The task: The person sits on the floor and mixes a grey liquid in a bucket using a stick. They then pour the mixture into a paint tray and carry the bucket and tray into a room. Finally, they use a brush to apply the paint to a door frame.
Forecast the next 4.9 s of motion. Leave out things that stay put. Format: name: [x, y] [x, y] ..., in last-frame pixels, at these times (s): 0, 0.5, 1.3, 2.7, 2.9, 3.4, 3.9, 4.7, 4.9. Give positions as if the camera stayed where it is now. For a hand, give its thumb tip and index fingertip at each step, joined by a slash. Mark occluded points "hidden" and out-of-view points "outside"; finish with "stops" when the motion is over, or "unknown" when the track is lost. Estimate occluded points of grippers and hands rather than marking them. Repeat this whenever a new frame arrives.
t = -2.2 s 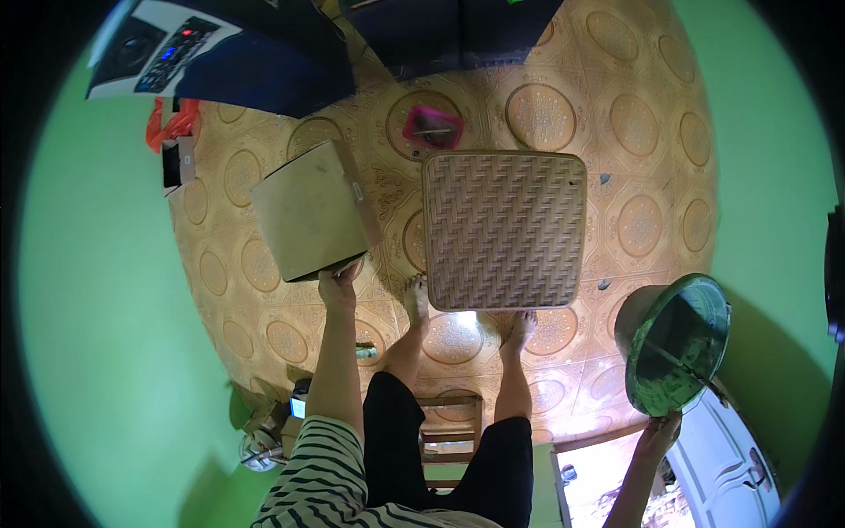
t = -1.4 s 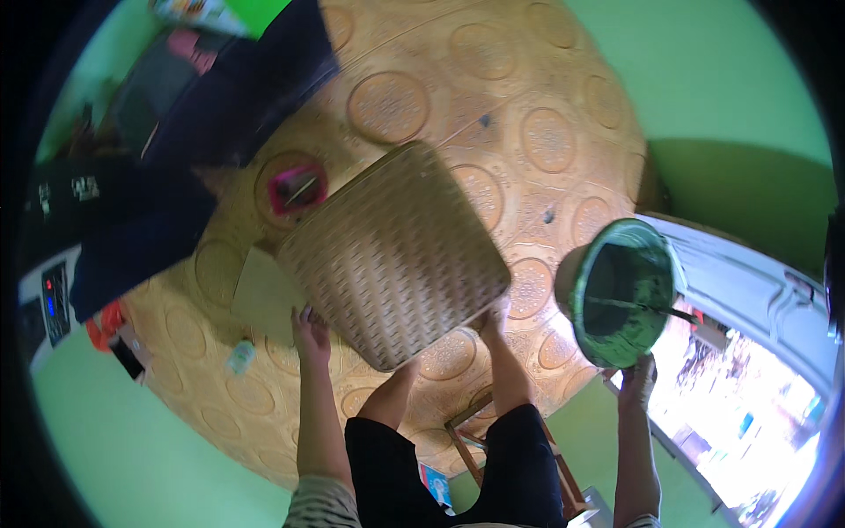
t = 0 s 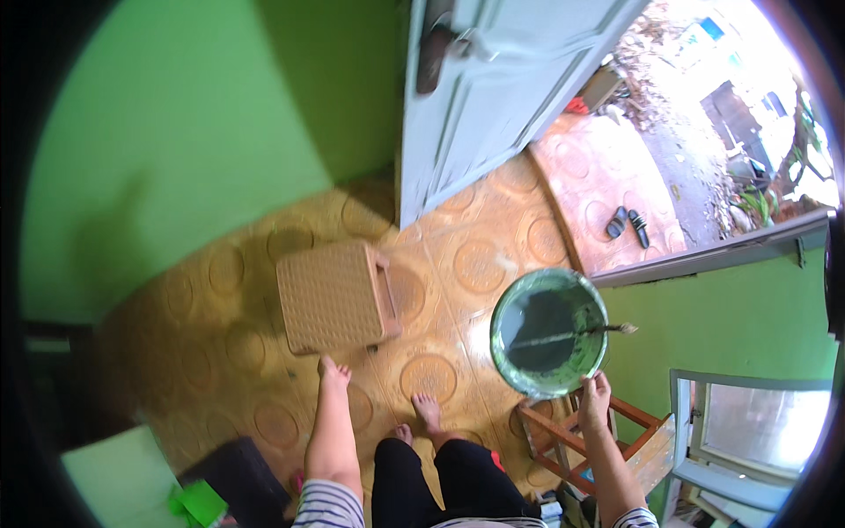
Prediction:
brown woven-pattern plastic stool: [333, 297] [356, 262] [356, 262] [356, 262] [356, 262] [371, 270] [461, 251] [525, 242] [525, 242]
green paint bucket with stirring stick: [549, 333] [591, 328] [635, 345] [623, 322] [625, 315] [606, 357] [595, 378] [605, 362] [618, 349]
light grey panelled door: [495, 92] [495, 92] outside [364, 31] stops
left hand: [318, 349]/[332, 353] [346, 19]/[346, 24] outside [357, 251]/[343, 244] [368, 318]/[361, 296] [383, 334]/[372, 309] [481, 290]/[459, 280] [472, 226]/[463, 222] [453, 167]/[445, 163]
right hand: [581, 376]/[581, 374] [609, 388]/[608, 393] [632, 407]/[631, 406] [640, 385]/[633, 384] [643, 385]/[639, 388] [631, 411]/[631, 402] [615, 427]/[615, 421] [612, 421]/[613, 417] [621, 410]/[624, 406]

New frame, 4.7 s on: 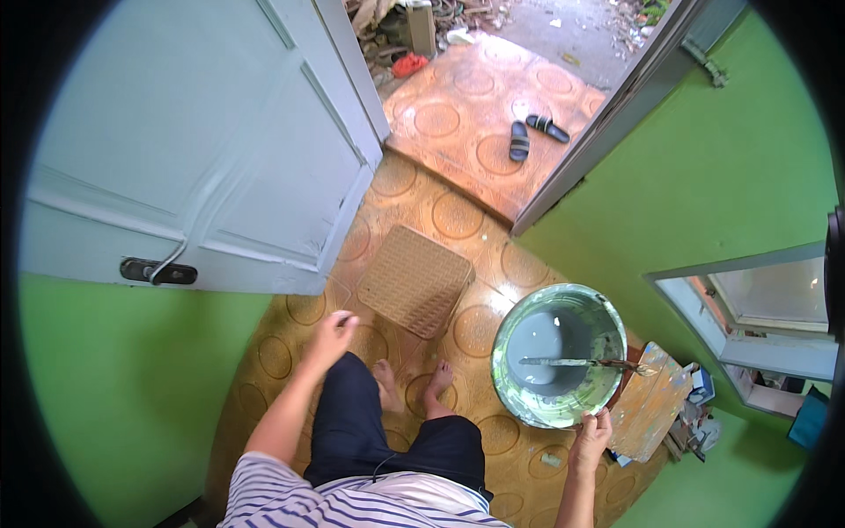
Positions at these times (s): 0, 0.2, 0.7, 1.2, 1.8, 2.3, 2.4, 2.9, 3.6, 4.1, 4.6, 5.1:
green paint bucket with stirring stick: [558, 355] [560, 347] [536, 292] [485, 149] outside hidden hidden hidden hidden hidden hidden hidden
left hand: [354, 321]/[349, 315] [286, 325]/[282, 318] [324, 333]/[312, 326] [375, 221]/[364, 217] [362, 96]/[370, 113] unknown
right hand: [588, 412]/[589, 407] [589, 405]/[592, 399] [591, 349]/[589, 346] [582, 203]/[585, 207] unknown

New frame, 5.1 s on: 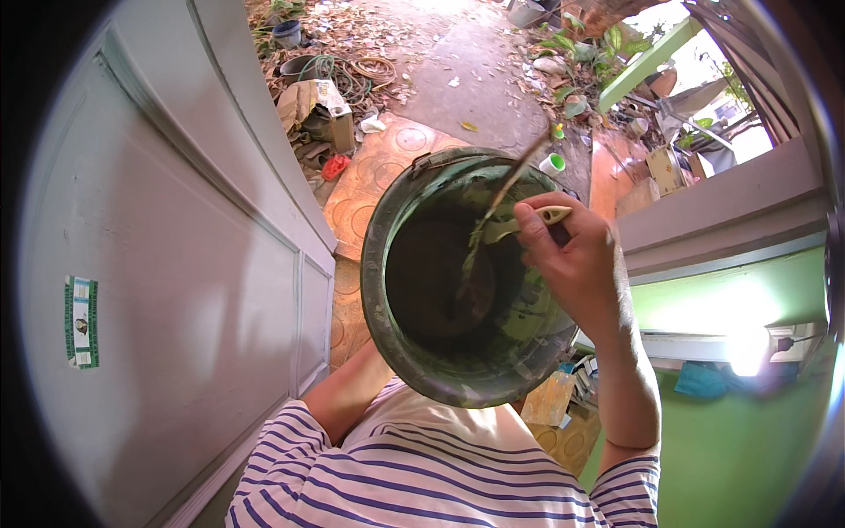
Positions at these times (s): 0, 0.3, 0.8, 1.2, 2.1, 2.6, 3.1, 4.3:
green paint bucket with stirring stick: [473, 277] [476, 282] [471, 270] [477, 265] [490, 236] [530, 170] [620, 157] [629, 165]
paintbrush with pale handle: [518, 224] [517, 247] [538, 253] [596, 244] [615, 245] [723, 204] hidden hidden
left hand: [392, 260]/[421, 255] [393, 261]/[423, 255] [395, 254]/[427, 249] [398, 249]/[432, 243] [420, 227]/[459, 224] [454, 189]/[492, 182] [546, 153]/[596, 159] [555, 161]/[600, 165]
right hand: [522, 212]/[525, 216] [519, 242]/[526, 240] [548, 248]/[552, 246] [631, 231]/[617, 231] [666, 246]/[647, 245] [767, 248]/[747, 229] unknown

